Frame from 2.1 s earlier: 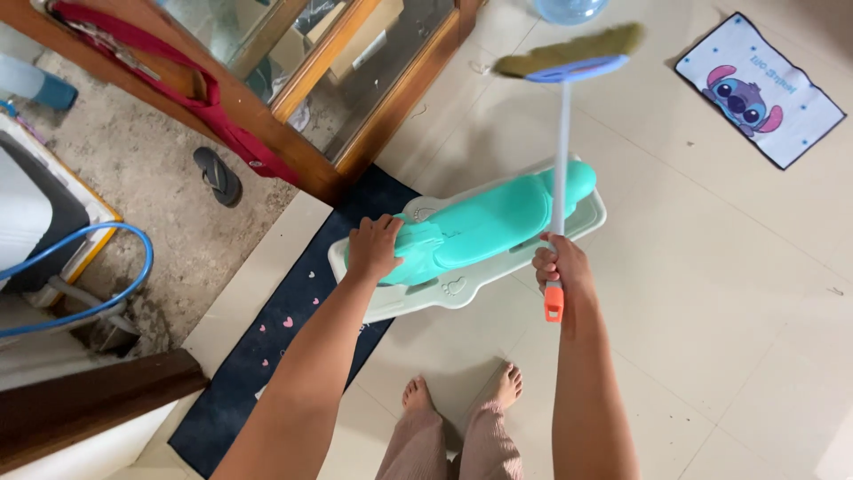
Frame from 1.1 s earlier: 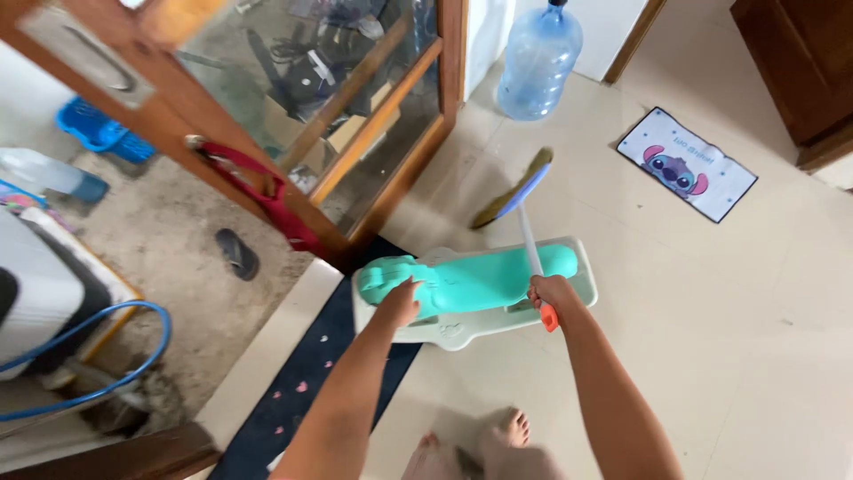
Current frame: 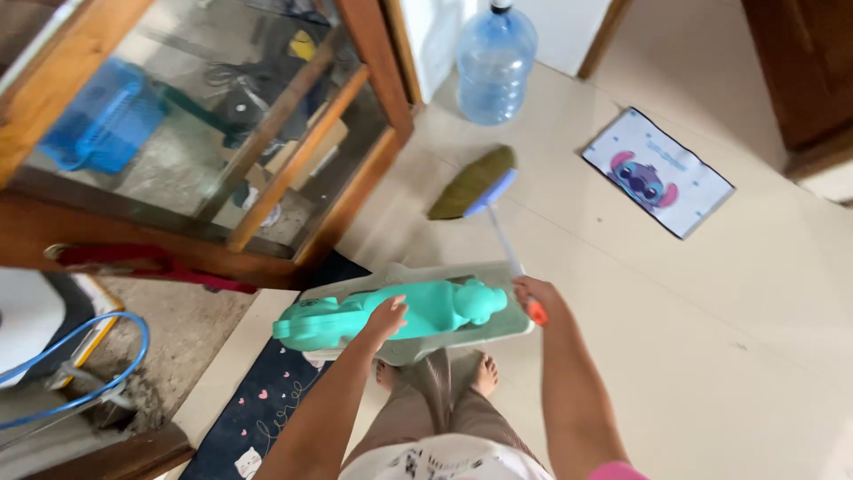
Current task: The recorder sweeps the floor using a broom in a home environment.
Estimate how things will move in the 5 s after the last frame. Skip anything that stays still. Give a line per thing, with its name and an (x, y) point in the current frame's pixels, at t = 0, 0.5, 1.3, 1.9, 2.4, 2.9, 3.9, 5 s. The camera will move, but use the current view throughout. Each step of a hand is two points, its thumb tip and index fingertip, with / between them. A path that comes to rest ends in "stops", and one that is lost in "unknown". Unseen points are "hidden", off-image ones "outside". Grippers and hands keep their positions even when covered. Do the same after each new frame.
broom with blue head and orange handle tip: (500, 233) (594, 244) (556, 257) (700, 271) (558, 166) (671, 222) (729, 79) outside
turquoise rocking horse: (407, 313) (400, 302) (426, 308) (482, 271) (641, 154) stops
left hand: (406, 304)/(403, 295) (486, 261)/(489, 258) (503, 272)/(501, 273) (553, 264)/(547, 262) (551, 217)/(554, 225) (668, 265)/(651, 283) (746, 125)/(729, 139) (840, 190)/(824, 193)
right hand: (513, 279)/(525, 292) (553, 303)/(552, 307) (536, 293)/(532, 300) (651, 303)/(646, 308) (558, 219)/(551, 228) (668, 276)/(660, 285) (722, 136)/(714, 145) (826, 188)/(819, 184)

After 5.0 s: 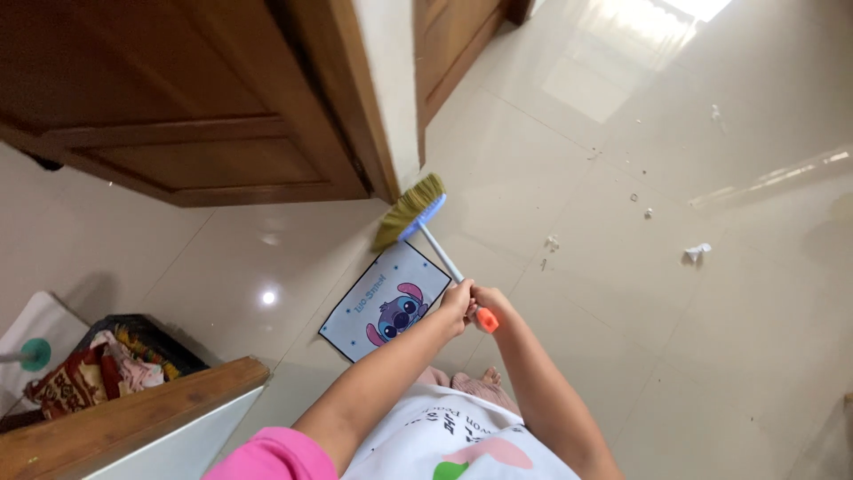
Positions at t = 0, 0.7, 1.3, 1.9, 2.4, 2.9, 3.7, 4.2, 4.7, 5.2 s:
broom with blue head and orange handle tip: (437, 248) (526, 262) (609, 264) (663, 293) (562, 280) (582, 318) (476, 346) (617, 235) (565, 454) (632, 374)
left hand: (475, 282)/(474, 288) (543, 311)/(547, 329) (613, 322)/(615, 335) (603, 333)/(589, 343) (550, 267)/(537, 278) (516, 361)/(502, 354) (447, 342)/(431, 328) (549, 273)/(544, 254) (545, 424)/(519, 406) (625, 340)/(601, 339)
right hand: (469, 286)/(469, 297) (548, 330)/(546, 338) (590, 327)/(584, 329) (585, 331)/(580, 330) (531, 259)/(521, 247) (511, 342)/(504, 334) (478, 289)/(471, 289) (540, 248)/(535, 245) (539, 396)/(534, 383) (598, 316)/(594, 310)

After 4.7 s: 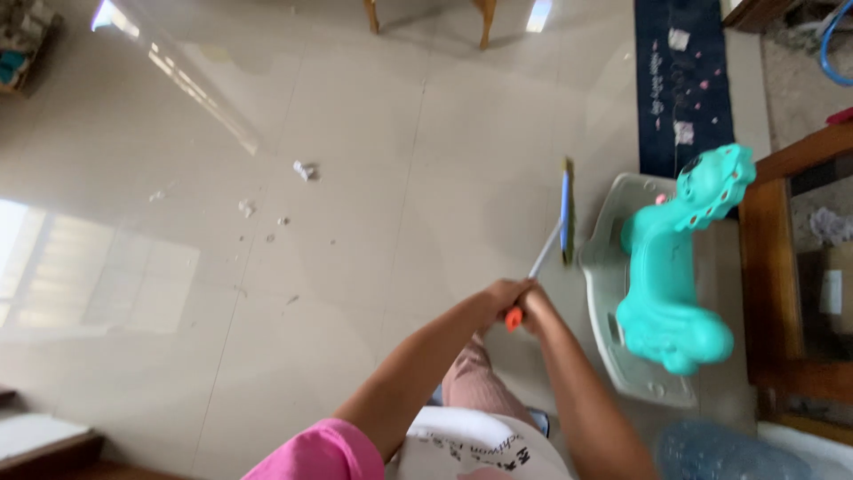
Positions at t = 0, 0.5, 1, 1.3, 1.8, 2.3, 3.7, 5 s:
broom with blue head and orange handle tip: (546, 249) (451, 209) (406, 128) (538, 104) (489, 137) (371, 46) outside (348, 38)
left hand: (534, 278)/(529, 300) (428, 230)/(435, 248) (467, 156)/(460, 173) (540, 141)/(542, 158) (471, 163)/(481, 180) (425, 59)/(423, 76) outside/(483, 1) (393, 44)/(398, 50)
right hand: (509, 281)/(500, 288) (414, 251)/(411, 256) (443, 172)/(443, 177) (528, 158)/(518, 159) (468, 178)/(464, 187) (416, 79)/(416, 85) (467, 11)/(473, 13) (389, 63)/(391, 68)

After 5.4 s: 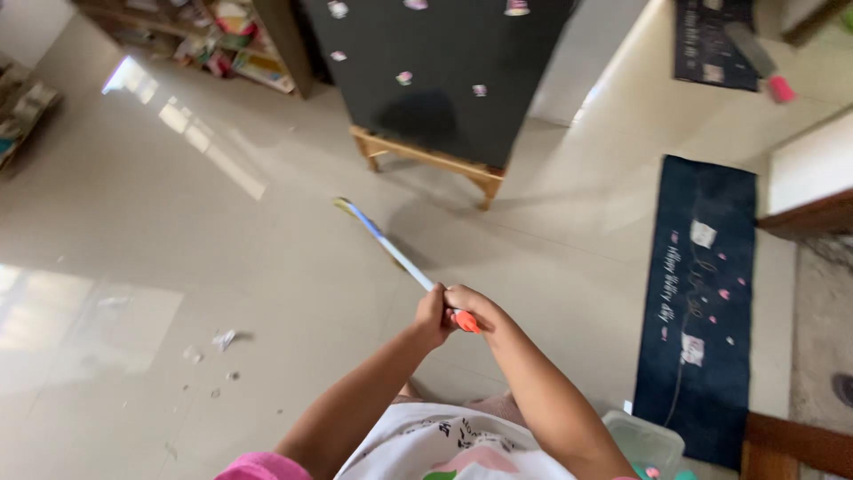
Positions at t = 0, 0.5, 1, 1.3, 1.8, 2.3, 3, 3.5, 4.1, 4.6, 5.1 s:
broom with blue head and orange handle tip: (404, 261) (608, 261) (660, 150) (626, 123) (636, 161) (626, 220) (641, 242) (527, 242) (518, 227) (367, 242) (401, 192)
left hand: (440, 286)/(446, 299) (634, 286)/(636, 296) (663, 188)/(664, 197) (632, 151)/(638, 159) (672, 195)/(687, 197) (653, 239)/(666, 240) (657, 256)/(662, 257) (576, 240)/(579, 244) (525, 250)/(535, 253) (406, 244)/(416, 247) (424, 230)/(429, 223)
right hand: (440, 296)/(442, 305) (631, 293)/(632, 302) (657, 191)/(650, 199) (630, 161)/(628, 169) (663, 205)/(663, 209) (654, 252)/(653, 260) (646, 275)/(647, 284) (570, 255)/(574, 261) (514, 261)/(512, 272) (410, 259)/(412, 264) (439, 254)/(438, 258)

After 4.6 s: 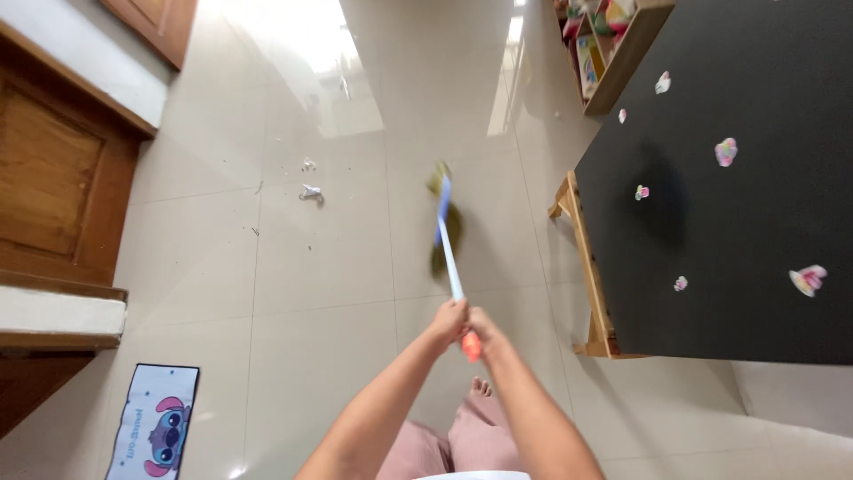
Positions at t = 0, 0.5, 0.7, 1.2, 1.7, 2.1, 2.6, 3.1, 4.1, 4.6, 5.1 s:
broom with blue head and orange handle tip: (449, 260) (510, 270) (513, 323) (550, 296) (547, 277) (545, 294) (564, 288) (544, 288) (451, 266) (459, 237) (429, 248)
left hand: (465, 299)/(468, 310) (475, 315)/(490, 316) (466, 338)/(464, 355) (499, 306)/(499, 310) (491, 290)/(496, 315) (479, 307)/(485, 328) (506, 290)/(511, 300) (493, 305)/(491, 316) (424, 307)/(422, 317) (426, 280)/(440, 301) (416, 271)/(412, 285)
right hand: (454, 310)/(450, 313) (465, 339)/(462, 341) (458, 343)/(462, 343) (507, 309)/(512, 317) (500, 320)/(510, 323) (471, 322)/(474, 327) (526, 309)/(539, 315) (499, 354)/(513, 354) (395, 314)/(407, 315) (412, 288)/(410, 290) (411, 279)/(406, 284)

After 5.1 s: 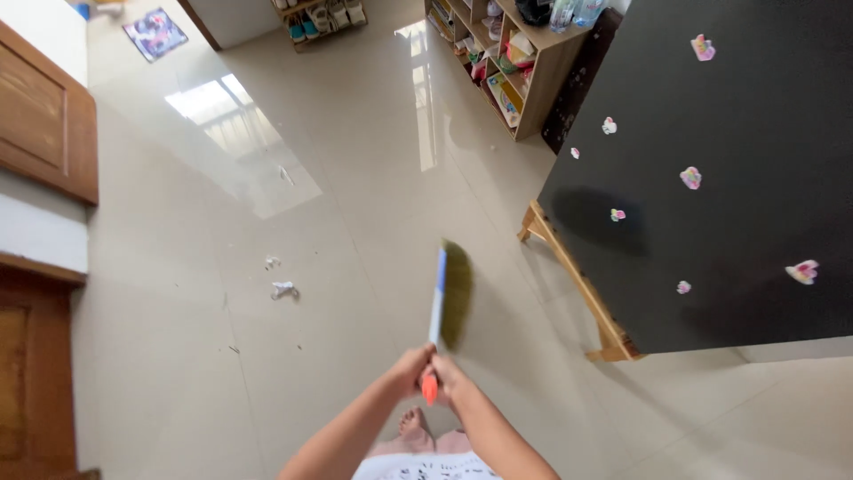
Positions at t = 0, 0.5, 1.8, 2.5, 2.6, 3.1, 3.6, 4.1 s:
broom with blue head and orange handle tip: (436, 317) (499, 274) (489, 162) (420, 145) (401, 129) (511, 135) (500, 155) (507, 121)
left hand: (433, 344)/(435, 361) (500, 319)/(502, 329) (470, 194)/(471, 210) (427, 165)/(432, 174) (425, 153)/(431, 159) (498, 166)/(505, 173) (487, 179)/(484, 202) (505, 163)/(509, 179)
right hand: (428, 352)/(425, 359) (492, 325)/(489, 323) (468, 206)/(462, 209) (423, 178)/(426, 180) (422, 166)/(426, 167) (490, 183)/(486, 189) (497, 194)/(500, 196) (490, 160)/(489, 164)

